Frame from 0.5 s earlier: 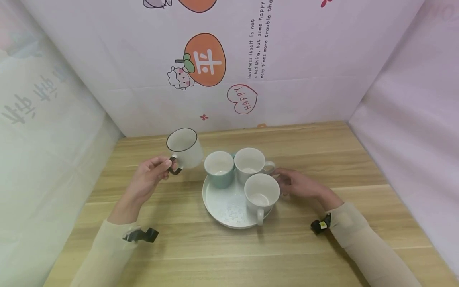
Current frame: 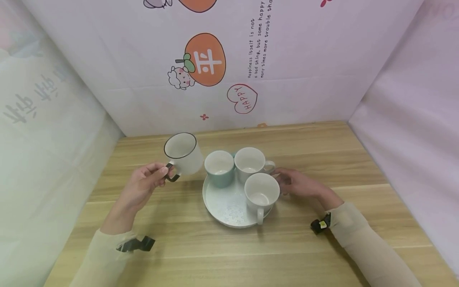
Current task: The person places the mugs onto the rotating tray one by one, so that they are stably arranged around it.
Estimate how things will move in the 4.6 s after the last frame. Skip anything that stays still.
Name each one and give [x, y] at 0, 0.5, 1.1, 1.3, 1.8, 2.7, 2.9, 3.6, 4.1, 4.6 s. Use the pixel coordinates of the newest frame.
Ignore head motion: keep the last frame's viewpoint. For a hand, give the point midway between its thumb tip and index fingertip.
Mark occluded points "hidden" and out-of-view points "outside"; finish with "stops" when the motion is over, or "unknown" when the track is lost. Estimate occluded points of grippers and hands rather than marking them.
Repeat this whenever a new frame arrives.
white mug with black rim and handle: [184, 154] [188, 161] [198, 169] [203, 173] [214, 179] [224, 189] [226, 190] [229, 194] stops
left hand: [173, 172] [178, 180] [186, 190] [190, 193] [199, 199] [210, 205] [212, 207] [216, 208] [217, 207] [212, 202]

